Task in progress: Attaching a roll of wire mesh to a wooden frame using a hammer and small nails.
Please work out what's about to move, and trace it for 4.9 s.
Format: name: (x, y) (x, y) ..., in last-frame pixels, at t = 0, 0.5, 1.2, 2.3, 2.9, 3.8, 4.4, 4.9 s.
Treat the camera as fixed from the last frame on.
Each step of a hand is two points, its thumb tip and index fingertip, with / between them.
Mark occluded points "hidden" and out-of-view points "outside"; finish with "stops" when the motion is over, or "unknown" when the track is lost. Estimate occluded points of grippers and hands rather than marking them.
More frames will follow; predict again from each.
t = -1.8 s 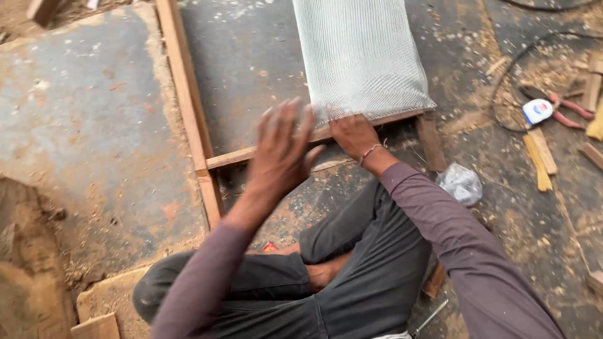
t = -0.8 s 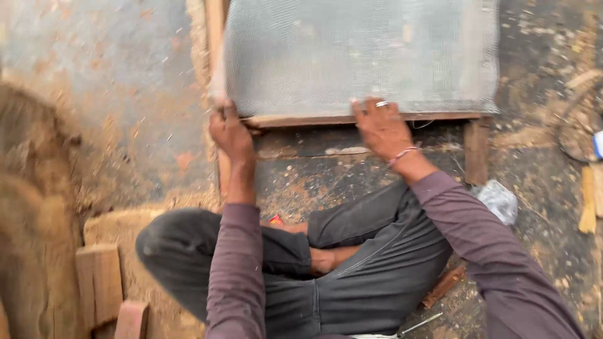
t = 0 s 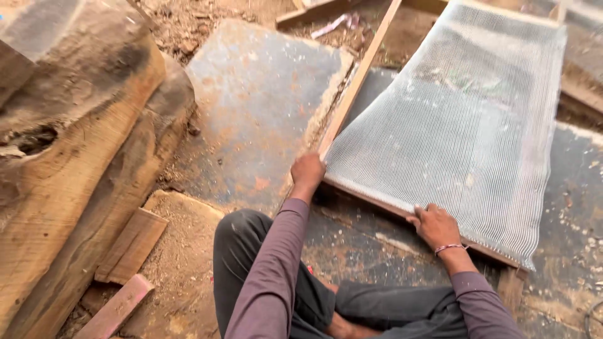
wire mesh roll: (462, 132) (454, 128) (456, 179) (409, 149) (447, 162) (439, 173) stops
left hand: (322, 163)/(316, 161) (321, 166)/(310, 164) (332, 172)/(324, 174) (316, 177)/(306, 170) (321, 167)/(310, 171) (322, 162)/(313, 165) stops
right hand: (408, 218)/(418, 211) (435, 230)/(446, 215) (518, 273)/(517, 263) (475, 233)/(475, 224) (483, 253)/(486, 239) (480, 248)/(483, 241) (478, 251)/(482, 248) (473, 260)/(475, 250)

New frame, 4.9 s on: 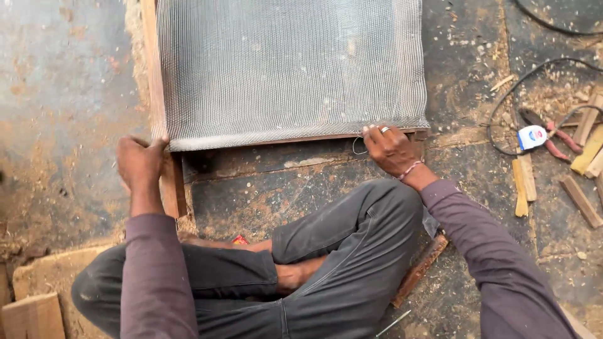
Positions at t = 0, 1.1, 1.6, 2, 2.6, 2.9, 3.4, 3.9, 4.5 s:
wire mesh roll: (292, 71) (353, 67) (338, 73) (328, 77) (334, 77) (338, 79) (333, 82) (331, 79) (347, 96)
left hand: (169, 138)/(158, 150) (338, 141)/(327, 113) (329, 128)/(329, 121) (340, 140)/(350, 124) (340, 146)/(342, 134) (338, 147)/(341, 134) (338, 148)/(341, 135) (346, 152)/(339, 135) (355, 150)/(359, 129)
right hand: (370, 140)/(367, 129) (375, 139)/(370, 129) (383, 146)/(369, 126) (463, 164)/(457, 159) (437, 223)/(445, 217) (449, 228)/(453, 226) (457, 238)/(459, 232) (416, 133)/(419, 128) (423, 129)/(423, 120)

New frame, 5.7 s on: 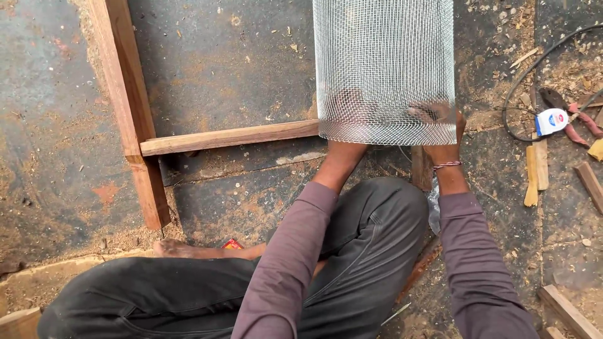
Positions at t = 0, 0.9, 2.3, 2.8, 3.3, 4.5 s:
wire mesh roll: (384, 71) (398, 77) (399, 76) (394, 52) (382, 7) (394, 13)
wooden-handled hammer: (424, 264) (424, 264) (424, 264) (424, 264) hidden (432, 246)
left hand: (381, 116)/(372, 94) (393, 131)/(386, 104) (404, 130)/(394, 107) (403, 129)/(392, 109) (392, 123)/(382, 110) (402, 119)/(398, 100)
right hand: (414, 113)/(419, 105) (412, 121)/(417, 109) (413, 130)/(413, 115) (411, 119)/(415, 109) (394, 130)/(398, 123) (413, 249)/(437, 253)

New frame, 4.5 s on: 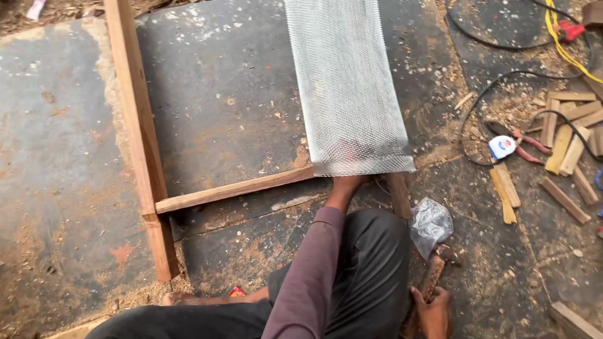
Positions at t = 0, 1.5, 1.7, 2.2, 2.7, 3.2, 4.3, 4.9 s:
wire mesh roll: (347, 87) (349, 93) (350, 97) (352, 95) (356, 99) (322, 110) (278, 111) (273, 113)
wooden-handled hammer: (430, 282) (406, 187) (405, 192) (404, 187) (401, 187) (396, 186) (438, 163) (403, 180)
left hand: (372, 164)/(365, 149) (369, 158)/(362, 149) (366, 155)/(359, 147) (366, 160)/(359, 152) (355, 158)/(357, 144) (329, 149)/(303, 121) (275, 180)/(239, 153) (274, 179)/(242, 152)
right hand: (413, 290)/(439, 292) (399, 196)/(403, 178) (403, 192)/(404, 192) (396, 198)/(401, 178) (396, 201)/(400, 184) (392, 198)/(406, 166) (426, 179)/(457, 150) (400, 190)/(408, 152)

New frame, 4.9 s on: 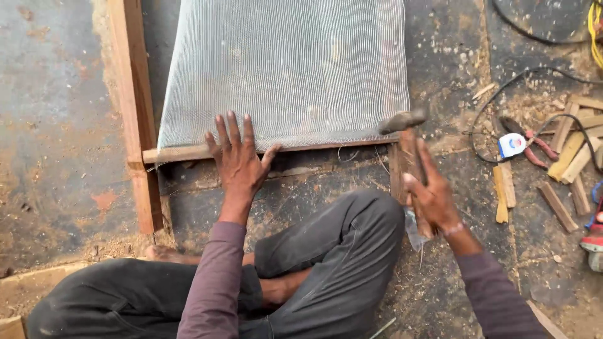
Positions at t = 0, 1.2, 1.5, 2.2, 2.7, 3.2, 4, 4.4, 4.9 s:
wire mesh roll: (287, 73) (288, 77) (286, 77) (288, 73) (275, 72) (301, 80) (311, 83) (310, 84) (307, 79)
wooden-handled hammer: (413, 168) (426, 161) (430, 168) (378, 182) (363, 171) stops
small nail: hidden hidden hidden hidden hidden hidden (456, 224) (468, 208) (360, 112)
left hand: (278, 147)/(247, 113) (281, 146)/(248, 114) (280, 146)/(248, 114) (278, 150)/(264, 120) (277, 138)/(269, 115) (274, 136)/(268, 116) (267, 137)/(281, 123) (270, 139)/(281, 127) (278, 143)/(291, 127)
right hand: (408, 178)/(424, 140) (415, 176)/(433, 140) (416, 179)/(440, 154) (403, 201)/(389, 181) (438, 216)/(440, 211) (428, 210)/(431, 209) (457, 230)/(457, 222) (475, 215)/(481, 212) (364, 107)/(368, 101)

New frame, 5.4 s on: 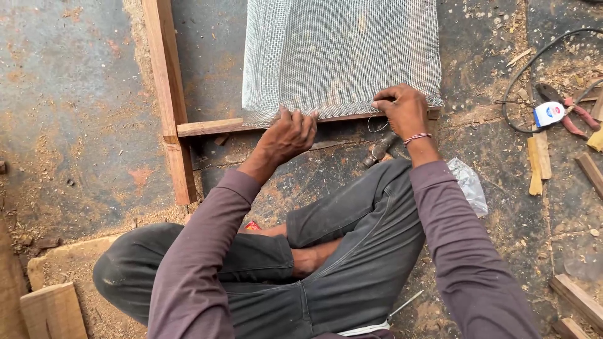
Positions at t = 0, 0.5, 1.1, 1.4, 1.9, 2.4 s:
small nail: (373, 103) (362, 104) (358, 104) (358, 104) hidden hidden
right hand: (375, 104)/(377, 99) (362, 106)/(366, 103) (357, 105)/(362, 103) (358, 104)/(363, 103) (352, 101)/(360, 104) (346, 102)/(352, 102)

